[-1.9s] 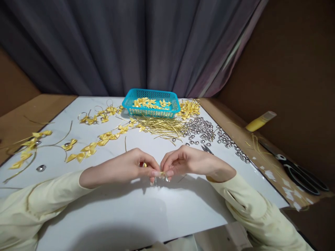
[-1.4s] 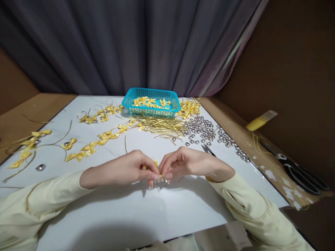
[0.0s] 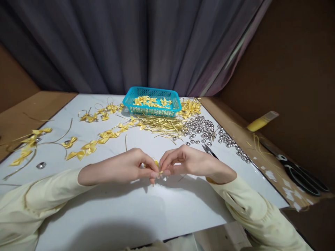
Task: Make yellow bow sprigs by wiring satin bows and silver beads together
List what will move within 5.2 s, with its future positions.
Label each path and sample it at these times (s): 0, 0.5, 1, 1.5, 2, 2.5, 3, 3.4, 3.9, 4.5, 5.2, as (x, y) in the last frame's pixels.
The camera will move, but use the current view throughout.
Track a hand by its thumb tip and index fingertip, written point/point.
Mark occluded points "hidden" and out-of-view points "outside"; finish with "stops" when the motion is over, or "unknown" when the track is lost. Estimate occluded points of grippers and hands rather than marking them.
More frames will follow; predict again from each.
yellow satin bow with gold wire and silver bead: (159, 171) (151, 165) (154, 164) (155, 160) (157, 161) (157, 159) (157, 157) (157, 156) (159, 153) (157, 155) (156, 155)
left hand: (157, 175)/(156, 185) (150, 152)/(147, 155) (151, 163)/(147, 167) (154, 160)/(151, 165) (156, 161)/(155, 166) (158, 155)/(147, 167) (153, 157)/(150, 166) (161, 161)/(154, 164) (158, 157)/(155, 164) (157, 156)/(155, 166) (157, 155)/(154, 167)
right hand: (165, 175)/(162, 177) (165, 168)/(163, 170) (165, 171)/(160, 176) (160, 162)/(158, 165) (162, 162)/(160, 166) (163, 160)/(161, 164) (164, 158)/(158, 162) (164, 156)/(159, 161) (161, 156)/(159, 160) (164, 157)/(161, 162) (164, 154)/(158, 158)

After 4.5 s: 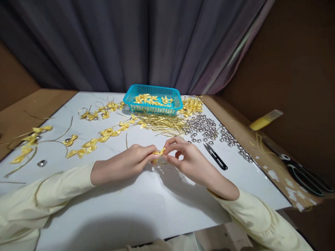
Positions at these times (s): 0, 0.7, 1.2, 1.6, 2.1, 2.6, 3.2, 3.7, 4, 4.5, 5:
yellow satin bow with gold wire and silver bead: (159, 154) (157, 154) (156, 154) (157, 160) (154, 166) (152, 160) (156, 143) (161, 148) (162, 149) (162, 149) (160, 146)
left hand: (158, 155)/(157, 165) (159, 154)/(155, 166) (157, 154)/(154, 166) (157, 161)/(152, 174) (155, 167)/(149, 181) (154, 161)/(147, 173) (157, 144)/(156, 155) (160, 149)/(160, 162) (160, 149)/(159, 163) (160, 150)/(160, 164) (160, 147)/(161, 157)
right hand: (166, 156)/(163, 161) (165, 153)/(160, 157) (164, 153)/(160, 158) (166, 161)/(156, 151) (163, 153)/(157, 150) (181, 130)/(177, 126) (173, 157)/(174, 160) (171, 161)/(173, 171) (173, 158)/(179, 171) (186, 148)/(185, 169) (184, 151)/(178, 155)

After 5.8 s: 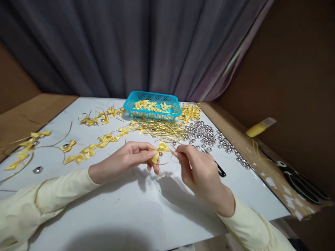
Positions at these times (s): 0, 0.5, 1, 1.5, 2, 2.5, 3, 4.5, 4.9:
yellow satin bow with gold wire and silver bead: (160, 151) (159, 152) (160, 153) (159, 154) (158, 155) (156, 161) stops
left hand: (159, 152)/(159, 165) (157, 153)/(159, 164) (158, 154)/(158, 166) (156, 155)/(157, 167) (157, 157)/(155, 169) (154, 161)/(149, 174) (155, 165)/(152, 177) (157, 165)/(156, 174) (158, 164)/(154, 173)
right hand: (179, 152)/(176, 161) (176, 158)/(178, 170) (176, 160)/(176, 171) (174, 160)/(175, 171) (173, 162)/(174, 174) (169, 165)/(171, 177) (170, 167)/(172, 180) (168, 163)/(173, 176) (170, 163)/(175, 176)

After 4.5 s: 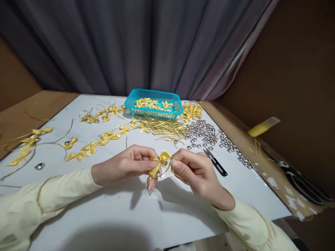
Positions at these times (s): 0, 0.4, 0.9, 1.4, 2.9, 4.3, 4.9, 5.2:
yellow satin bow with gold wire and silver bead: (161, 162) (160, 161) (159, 162) (161, 163) (160, 160) (157, 176) (156, 154) (149, 139)
left hand: (159, 163)/(158, 173) (160, 162)/(156, 171) (160, 166)/(154, 172) (161, 164)/(155, 175) (159, 163)/(154, 176) (164, 176)/(154, 189) (158, 157)/(154, 166) (148, 141)/(148, 148)
right hand: (171, 162)/(175, 174) (172, 161)/(177, 174) (173, 162)/(177, 175) (177, 163)/(177, 175) (169, 159)/(168, 151) (170, 170)/(162, 175) (169, 185)/(162, 177) (181, 160)/(183, 170)

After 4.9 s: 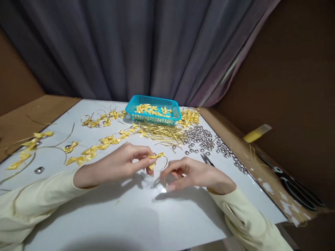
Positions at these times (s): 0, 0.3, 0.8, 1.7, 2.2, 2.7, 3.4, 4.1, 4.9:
yellow satin bow with gold wire and silver bead: (155, 158) (149, 144) (143, 120) (141, 150) (147, 155) (147, 158) (145, 159) (141, 165) (139, 175)
left hand: (157, 161)/(154, 170) (149, 146)/(147, 153) (133, 127)/(140, 130) (142, 150)/(143, 160) (146, 155)/(145, 166) (145, 159)/(143, 167) (142, 159)/(139, 168) (137, 165)/(133, 172) (134, 174)/(132, 181)
right hand: (167, 189)/(161, 182) (179, 165)/(181, 174) (151, 136)/(143, 145) (159, 159)/(157, 164) (169, 162)/(159, 166) (165, 166)/(159, 175) (164, 168)/(157, 176) (161, 170)/(152, 177) (169, 175)/(154, 182)

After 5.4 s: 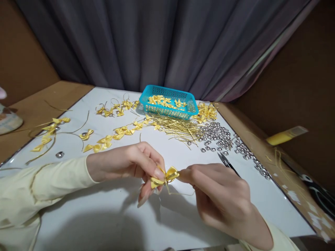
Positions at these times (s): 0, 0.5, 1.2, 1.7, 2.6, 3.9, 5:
yellow satin bow with gold wire and silver bead: (165, 178) (167, 175) (168, 175) (169, 175) (168, 165) (168, 166) (168, 173)
left hand: (162, 177)/(160, 185) (163, 174)/(162, 184) (166, 176)/(162, 186) (167, 176)/(163, 186) (169, 166)/(164, 176) (170, 169)/(162, 184) (171, 177)/(162, 186)
right hand: (202, 184)/(181, 188) (202, 186)/(180, 189) (195, 180)/(179, 188) (196, 184)/(179, 191) (180, 169)/(174, 181) (196, 153)/(186, 155) (192, 180)/(194, 183)

